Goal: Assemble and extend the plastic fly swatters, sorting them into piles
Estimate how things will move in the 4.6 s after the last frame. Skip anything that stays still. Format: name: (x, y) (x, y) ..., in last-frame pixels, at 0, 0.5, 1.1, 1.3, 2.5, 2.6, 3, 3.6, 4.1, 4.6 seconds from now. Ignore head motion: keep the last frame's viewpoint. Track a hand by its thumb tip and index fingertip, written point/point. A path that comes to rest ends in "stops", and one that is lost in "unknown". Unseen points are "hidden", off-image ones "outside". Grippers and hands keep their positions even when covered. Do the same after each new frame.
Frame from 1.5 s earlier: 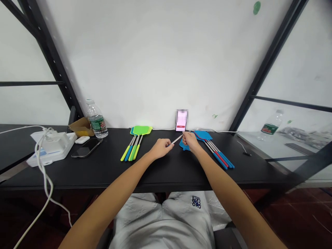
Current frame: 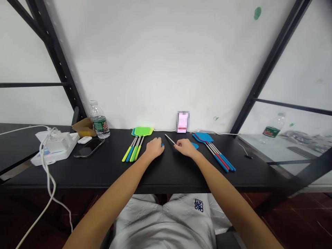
blue swatter head: (194, 145) (194, 145) (194, 145) (194, 145) (194, 145) (194, 145) (187, 145) (191, 143) (194, 139) (195, 140)
telescopic metal rod: (171, 140) (169, 141) (173, 137) (174, 139) (177, 140) (176, 140) (175, 140) (176, 141) (178, 143) (181, 146)
left hand: (163, 146)/(161, 144) (165, 146)/(157, 142) (160, 145)/(159, 145) (158, 146)/(159, 144) (169, 145)/(169, 146) (170, 145)/(170, 146) (170, 145)/(168, 147) (171, 146)/(168, 150) (173, 147)/(169, 152) (175, 150)/(170, 154)
right hand: (175, 146)/(178, 149) (175, 149)/(178, 151) (182, 135)/(183, 140) (187, 133)/(186, 138) unknown

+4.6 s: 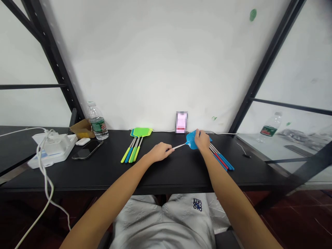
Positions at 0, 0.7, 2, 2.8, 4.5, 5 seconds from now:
blue swatter head: (192, 140) (190, 142) (191, 133) (192, 130) (200, 132) (195, 132)
telescopic metal rod: (179, 146) (178, 148) (176, 141) (176, 140) (179, 138) (176, 139)
left hand: (174, 150)/(169, 155) (174, 151)/(170, 155) (172, 147)/(169, 149) (173, 144)/(170, 148) (169, 144)/(168, 147) (169, 143)/(169, 147)
right hand: (198, 130)/(198, 134) (195, 133)/(196, 137) (180, 135)/(186, 141) (179, 132)/(185, 138) unknown

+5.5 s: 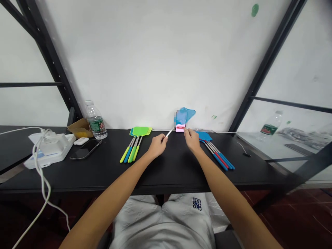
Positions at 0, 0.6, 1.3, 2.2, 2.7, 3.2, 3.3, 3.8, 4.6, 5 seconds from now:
blue swatter head: (185, 116) (144, 119) (140, 130) stops
telescopic metal rod: (170, 132) (140, 130) (138, 137) (134, 140) stops
blue swatter head: (205, 136) (205, 136) (191, 130) (162, 144) (200, 120) (183, 130) (181, 131) (181, 133) (178, 132) (180, 129)
telescopic metal rod: hidden hidden hidden hidden (181, 137) (174, 139) stops
left hand: (167, 138)/(167, 142) (140, 136)/(139, 139) (137, 142)/(135, 141) (167, 144)/(164, 137) (178, 141)/(178, 141) (177, 141)/(176, 148) (175, 143)/(175, 148) (174, 143)/(174, 147) (174, 142)/(175, 147) (175, 140)/(176, 146)
right hand: (185, 129)/(187, 136) (205, 142)/(211, 139) (199, 137)/(201, 135) (164, 142)/(162, 141) (187, 128)/(181, 134) (177, 136)/(175, 140) (175, 138)/(174, 143) (173, 138)/(176, 143) (172, 135)/(175, 142) (174, 133)/(172, 139)

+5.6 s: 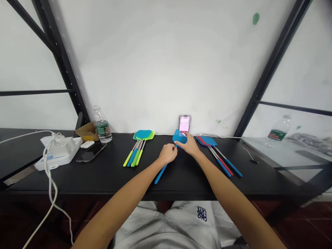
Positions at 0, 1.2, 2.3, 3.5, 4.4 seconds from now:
right hand: (177, 141)/(184, 133) (176, 140)/(183, 131) (181, 140)/(182, 141) (184, 144)/(183, 144) (181, 139)/(183, 146)

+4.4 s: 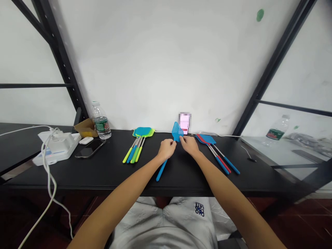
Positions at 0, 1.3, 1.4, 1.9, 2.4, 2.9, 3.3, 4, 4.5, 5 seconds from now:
blue swatter head: (177, 132) (180, 137) (179, 136) (179, 135) (180, 135) (181, 138) (180, 137) (180, 133) (180, 137) (182, 137)
right hand: (181, 136)/(183, 144) (183, 136)/(182, 141) (182, 136)/(182, 142) (182, 135)/(185, 144) (179, 141)/(179, 143) (180, 134)/(180, 139) (181, 136)/(181, 140) (182, 137)/(184, 145) (182, 132)/(181, 138) (185, 133)/(186, 136)

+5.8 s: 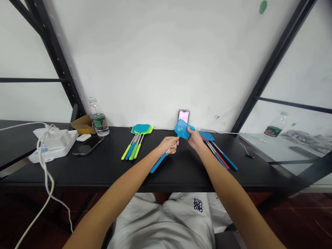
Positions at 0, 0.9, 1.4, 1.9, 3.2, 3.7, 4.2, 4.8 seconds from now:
blue swatter head: (183, 129) (187, 135) (190, 136) (188, 147) (194, 148) stops
telescopic metal rod: (173, 145) (173, 152) (175, 150) (173, 139) (158, 130) (173, 130) (171, 131) (153, 125)
blue handle grip: (159, 163) (158, 166) (159, 167) (160, 168) (168, 156) hidden hidden (174, 140)
left hand: (180, 136)/(177, 143) (180, 147)/(180, 149) (180, 146)/(180, 149) (177, 139)/(174, 145) (158, 125)/(160, 126) (176, 135)/(175, 139) (174, 134)/(176, 136) (152, 122)/(157, 126)
right hand: (187, 125)/(185, 127) (191, 135)/(189, 134) (194, 135)/(192, 136) (192, 138)/(190, 138) (165, 148)/(169, 151) (170, 144)/(168, 146) (171, 143)/(171, 145) (171, 141)/(174, 145)

